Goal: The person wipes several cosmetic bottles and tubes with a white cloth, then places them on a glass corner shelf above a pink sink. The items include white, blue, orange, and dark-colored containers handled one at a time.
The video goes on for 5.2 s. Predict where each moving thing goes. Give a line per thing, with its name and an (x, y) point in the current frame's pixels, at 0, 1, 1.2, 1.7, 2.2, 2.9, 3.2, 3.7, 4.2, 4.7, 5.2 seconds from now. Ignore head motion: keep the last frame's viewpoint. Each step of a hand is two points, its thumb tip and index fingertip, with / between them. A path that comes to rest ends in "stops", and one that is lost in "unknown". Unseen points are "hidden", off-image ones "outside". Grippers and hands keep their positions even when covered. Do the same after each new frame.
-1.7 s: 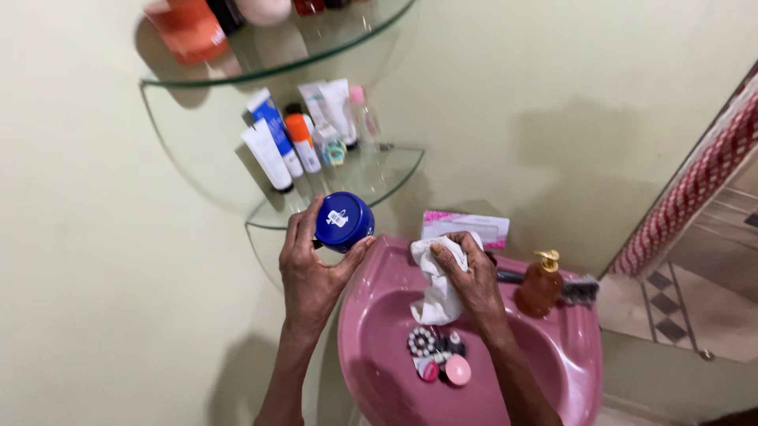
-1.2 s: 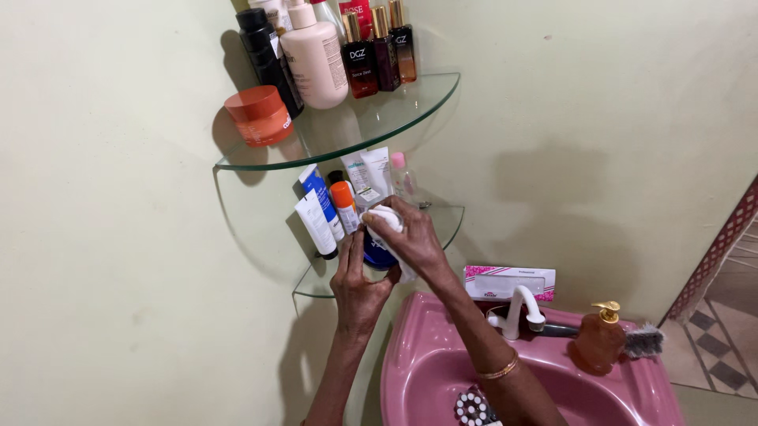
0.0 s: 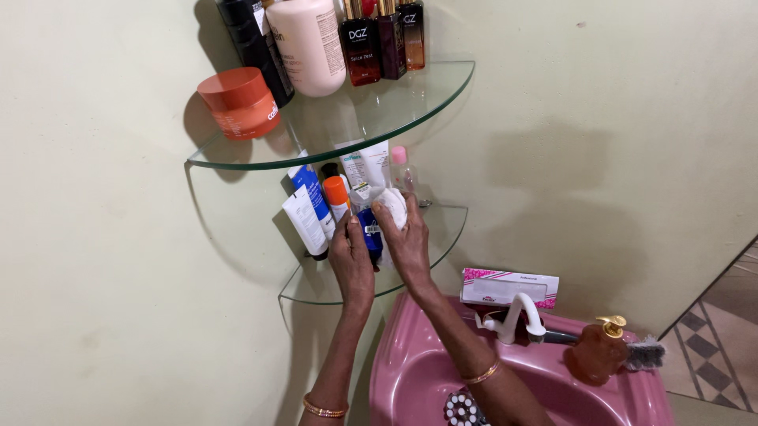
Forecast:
blue Nivea cream jar: (371, 237) (367, 251) (365, 263) (365, 262) (371, 241) (367, 246) (362, 240) (387, 249) (376, 251) (365, 254) (372, 248)
white cloth: (391, 208) (388, 237) (364, 242) (370, 237) (392, 261) (404, 240) (388, 232) (407, 223) (374, 238) (378, 234) (388, 224)
left hand: (353, 218)/(354, 208) (330, 242)/(354, 227) (333, 239)/(364, 241) (330, 242)/(336, 209) (352, 240)/(360, 207) (386, 248)/(355, 230) (364, 234)/(368, 230) (409, 269)/(376, 238) (383, 255)/(365, 237) (382, 265)/(362, 234) (392, 261)/(361, 235)
right hand: (375, 210)/(385, 197) (395, 217)/(387, 204) (365, 230)/(368, 232) (388, 218)/(378, 226) (395, 229)/(381, 228) (421, 211)/(403, 208) (378, 234)/(387, 218) (426, 196)/(405, 210) (367, 253)/(370, 229) (372, 239)/(373, 225) (403, 213)/(386, 216)

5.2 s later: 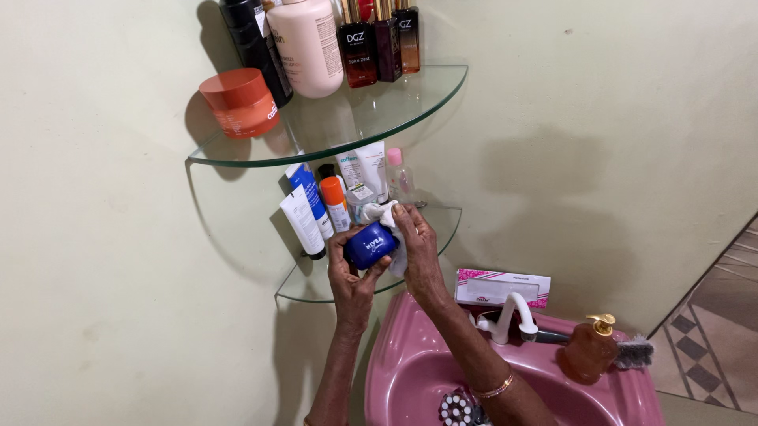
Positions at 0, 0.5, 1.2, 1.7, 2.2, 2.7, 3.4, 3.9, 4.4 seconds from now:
blue Nivea cream jar: (371, 245) (390, 242) (353, 256) (362, 252) (363, 240) (363, 241) (359, 237) (369, 232) (346, 234)
white cloth: (386, 221) (420, 225) (359, 235) (372, 224) (385, 241) (396, 235) (380, 213) (401, 223) (394, 235)
left hand: (391, 258)/(360, 233) (390, 256)/(375, 223) (326, 237)/(340, 224) (335, 245)/(357, 229) (357, 241)/(345, 216) (361, 228)/(349, 210) (349, 219)/(357, 214) (359, 220)/(351, 220) (334, 237)/(331, 211)
right hand: (400, 211)/(384, 214) (420, 223)/(420, 214) (350, 237)/(350, 225) (389, 213)/(377, 225) (395, 233)/(378, 233) (408, 226)/(393, 219) (374, 216)/(371, 206) (398, 212)/(400, 201) (412, 216)/(400, 210)

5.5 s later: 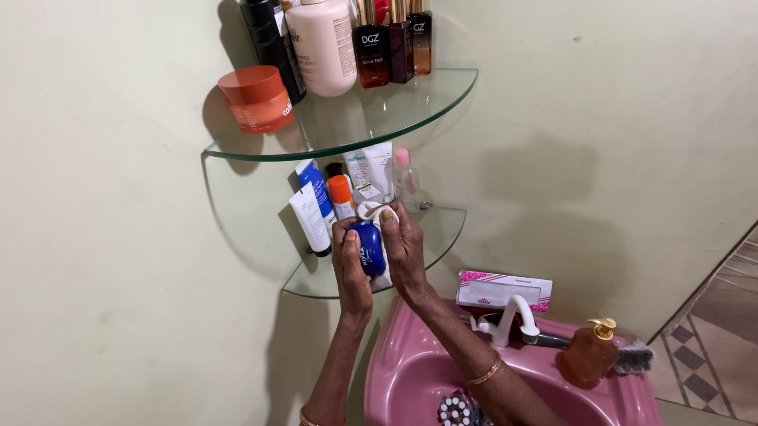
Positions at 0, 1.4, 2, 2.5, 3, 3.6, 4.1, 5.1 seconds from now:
blue Nivea cream jar: (367, 248) (366, 244) (370, 234) (370, 233) (357, 258) stops
white cloth: (381, 231) (391, 226) (397, 219) (393, 243) (342, 228) (358, 232) (352, 236) (377, 229)
left hand: (349, 234)/(362, 224) (369, 249)/(345, 226) (373, 227)/(363, 215) (393, 257)/(363, 211) (359, 253)/(348, 230) (326, 246)/(338, 231) (324, 240)/(338, 226) (332, 243)/(341, 236)
right hand: (389, 217)/(376, 220) (393, 224)/(385, 213) (387, 210)/(382, 202) (395, 206)/(387, 207) (359, 223)/(346, 210) (369, 241)/(356, 224) (375, 254)/(354, 239) (386, 236)/(386, 214)

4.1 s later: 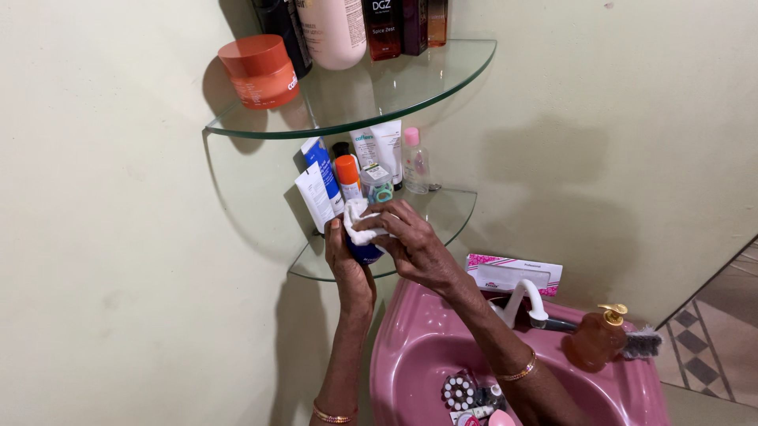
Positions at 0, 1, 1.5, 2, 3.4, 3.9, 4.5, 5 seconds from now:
blue Nivea cream jar: (365, 245) (366, 240) (342, 235) (367, 229) (372, 219) stops
white cloth: (361, 222) (388, 215) (420, 218) (405, 257) (515, 392) outside outside (605, 420)
small jar with pink lid: (502, 419) (502, 419) (502, 419) (502, 419) (502, 419) (502, 419) outside (531, 411)
left hand: (332, 226)/(346, 212) (340, 230)/(349, 222) (328, 239)/(312, 225) (382, 228)/(349, 217) (432, 414)/(431, 413) outside outside/(506, 414) (524, 422)/(509, 375)
right hand: (384, 241)/(363, 225) (397, 223)/(397, 200) (441, 191)/(429, 202) (386, 236)/(392, 217) (508, 361)/(493, 353) outside outside (630, 403)/(606, 385)

